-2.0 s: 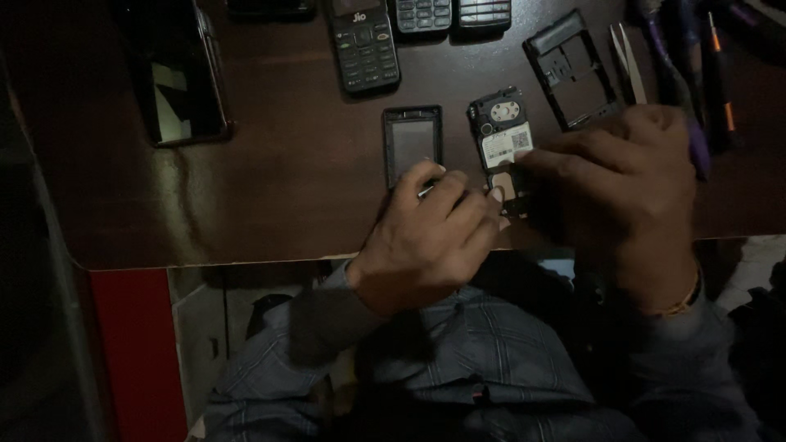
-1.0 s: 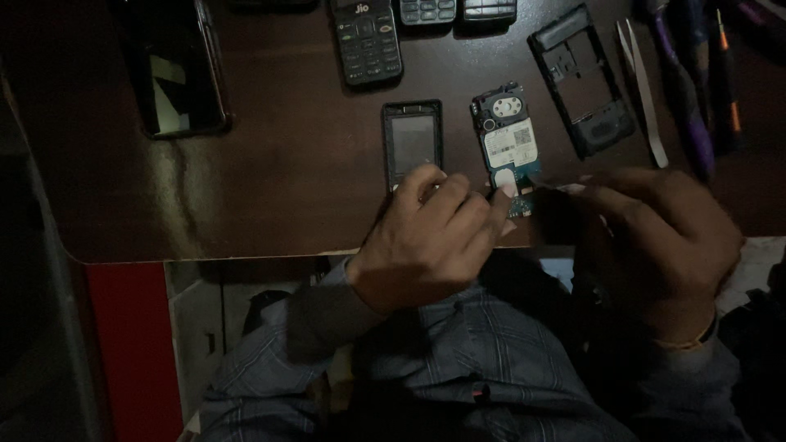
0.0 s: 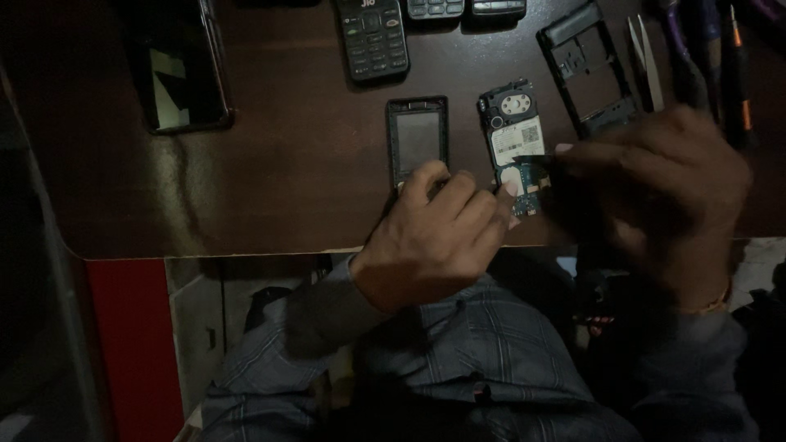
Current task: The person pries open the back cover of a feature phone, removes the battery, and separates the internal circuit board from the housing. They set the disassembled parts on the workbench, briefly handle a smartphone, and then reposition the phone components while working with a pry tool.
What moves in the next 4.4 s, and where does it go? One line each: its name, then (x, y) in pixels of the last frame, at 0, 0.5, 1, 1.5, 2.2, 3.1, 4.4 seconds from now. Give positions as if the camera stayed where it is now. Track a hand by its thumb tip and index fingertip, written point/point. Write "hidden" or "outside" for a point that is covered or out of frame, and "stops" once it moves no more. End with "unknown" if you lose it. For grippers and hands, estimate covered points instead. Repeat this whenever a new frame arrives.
flat metal pry tool with yellow label: (562, 160) (570, 169) (577, 178) (584, 187) (574, 186) (573, 190) (553, 198)
right hand: (570, 167)/(564, 147) (567, 157)/(559, 144) (561, 174)/(551, 157) (587, 204)/(589, 186) (566, 216)/(564, 187) (564, 228)/(564, 192) (555, 211)/(558, 191)

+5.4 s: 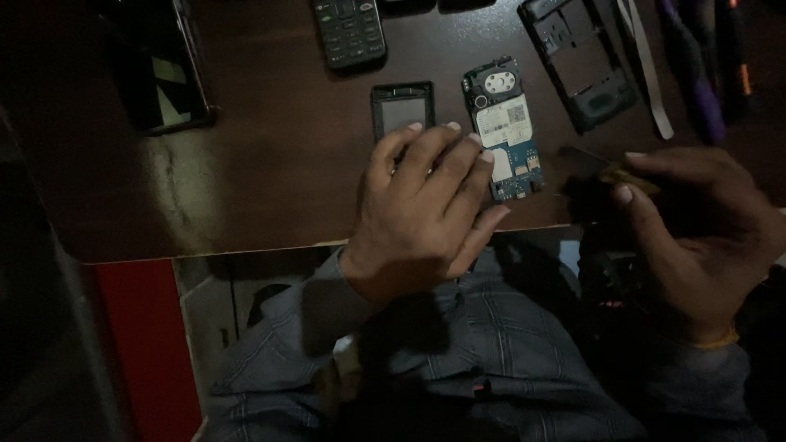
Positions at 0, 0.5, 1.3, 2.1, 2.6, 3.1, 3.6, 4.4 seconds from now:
phone circuit board: (504, 129) (508, 116) (487, 94) (485, 101) (484, 103) (483, 106) stops
flat metal pry tool with yellow label: (632, 180) (615, 166) (562, 138) (545, 148) (531, 149) (573, 147) (538, 153) (537, 155)
left hand: (504, 210)/(485, 163) (509, 194)/(491, 144) (487, 169)/(475, 128) (481, 172)/(472, 136) (481, 175)/(468, 137) (478, 177)/(467, 144) stops
right hand: (624, 188)/(646, 170) (612, 176)/(634, 165) (578, 145)/(581, 133) (573, 158)/(565, 145) (554, 160)/(545, 145) (587, 147)/(589, 142) (546, 156)/(550, 137) (546, 155)/(549, 138)

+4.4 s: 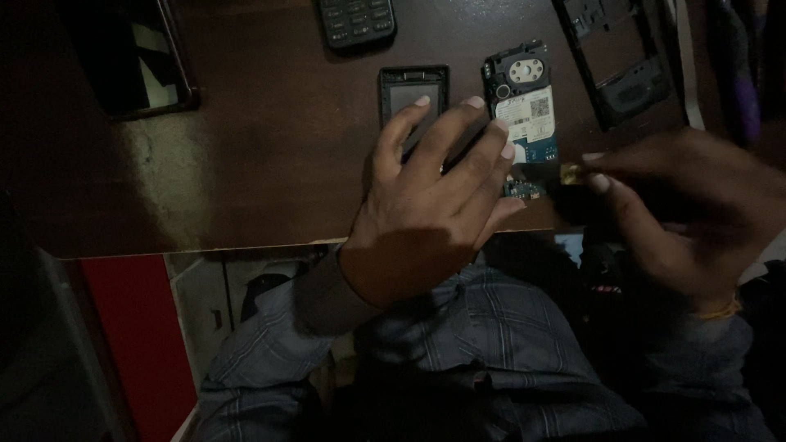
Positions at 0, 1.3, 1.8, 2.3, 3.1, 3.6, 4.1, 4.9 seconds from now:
phone circuit board: (523, 119) (524, 119) (525, 118) (526, 115) (527, 115) (547, 137) (540, 142) (546, 128)
flat metal pry tool with yellow label: (583, 174) (596, 169) (588, 169) (576, 170) (592, 163) (712, 171) (700, 218) (716, 232)
left hand: (514, 200)/(500, 160) (513, 202)/(502, 160) (513, 201)/(499, 165) (513, 200)/(499, 161) (516, 202)/(505, 155) (534, 216)/(545, 156) (537, 216)/(535, 167) (545, 208)/(548, 159)
right hand: (594, 175)/(601, 156) (601, 166)/(610, 155) (596, 165)/(602, 149) (590, 171)/(595, 152) (616, 169)/(619, 148) (737, 189)/(748, 163) (724, 219)/(727, 212) (658, 216)/(727, 200)

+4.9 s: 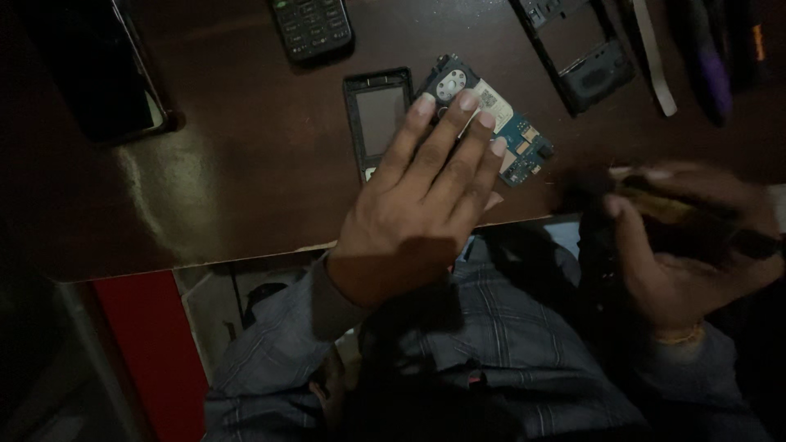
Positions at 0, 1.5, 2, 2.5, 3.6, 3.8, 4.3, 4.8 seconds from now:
phone circuit board: (489, 118) (491, 119) (489, 120) (485, 122) (494, 126) (497, 123) (504, 126) (520, 128)
flat metal pry tool with yellow label: (663, 207) (609, 202) (602, 201) (668, 154) hidden hidden (713, 37) (713, 37)
silver tweezers: (651, 49) (651, 49) (651, 49) (651, 49) (674, 4) outside (747, 0) (747, 0)
left hand: (498, 197)/(494, 148) (489, 195)/(488, 151) (487, 192)/(486, 149) (503, 205)/(500, 158) (531, 228)/(531, 177) (534, 227)/(539, 176) (551, 233)/(559, 183) (525, 239)/(519, 173)
right hand: (609, 196)/(669, 174) (556, 186)/(592, 178) (551, 185)/(582, 181) (692, 163)/(711, 156) (732, 52)/(743, 47) (771, 62)/(780, 35) (769, 91)/outside (739, 117)/outside

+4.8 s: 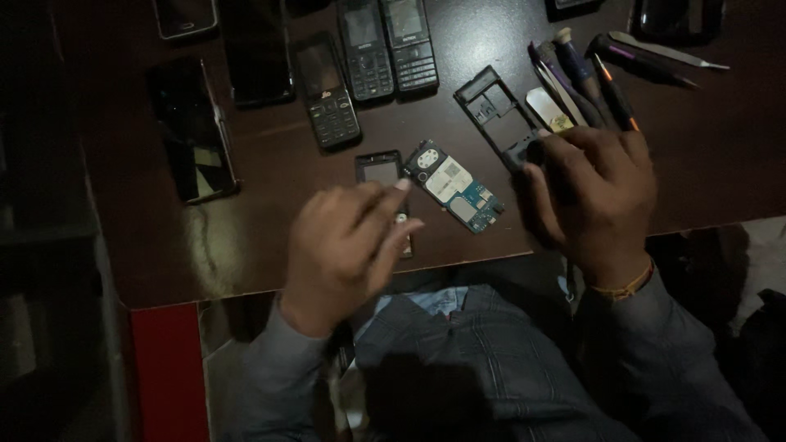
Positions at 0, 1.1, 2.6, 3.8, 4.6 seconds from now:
smartphone with rabbit wallpaper: (193, 129) (197, 130) (187, 158) (176, 177) (176, 177)
left hand: (415, 227)/(403, 187) (224, 124)/(135, 98) (216, 154)/(112, 133) (399, 248)/(362, 208) (388, 257)/(374, 245)
right hand: (529, 159)/(545, 140) (535, 184)/(552, 154) (505, 185)/(524, 150) (447, 219)/(473, 172) (441, 220)/(466, 180)

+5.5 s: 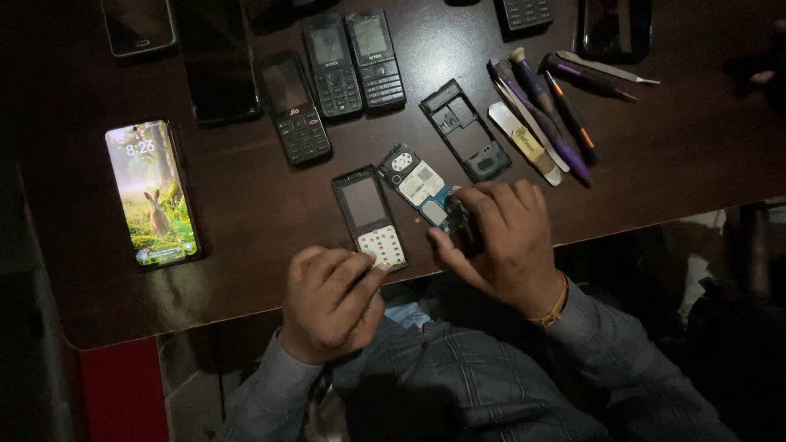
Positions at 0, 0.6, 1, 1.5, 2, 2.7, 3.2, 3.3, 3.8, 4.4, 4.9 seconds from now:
phone circuit board: (422, 189) (422, 189) (422, 189) (422, 189) (422, 189) (422, 189) (422, 189) (422, 189) (423, 191) (432, 239) (438, 261)
left hand: (376, 290)/(381, 267) (374, 295)/(379, 273) (371, 292)/(378, 267) (375, 283)/(383, 266) (372, 281)/(380, 264) (363, 282)/(371, 258) (353, 296)/(365, 268) (349, 302)/(360, 273) (356, 300)/(360, 276) (397, 276)/(411, 225) (405, 287)/(437, 256)
right hand: (436, 234)/(461, 190) (432, 237)/(464, 191) (428, 236)/(458, 186) (428, 238)/(459, 189) (430, 231)/(459, 188) (477, 202)/(484, 184) (407, 239)/(432, 193) (405, 234)/(430, 196) (419, 233)/(448, 203) (450, 284)/(477, 240) (457, 319)/(469, 259)

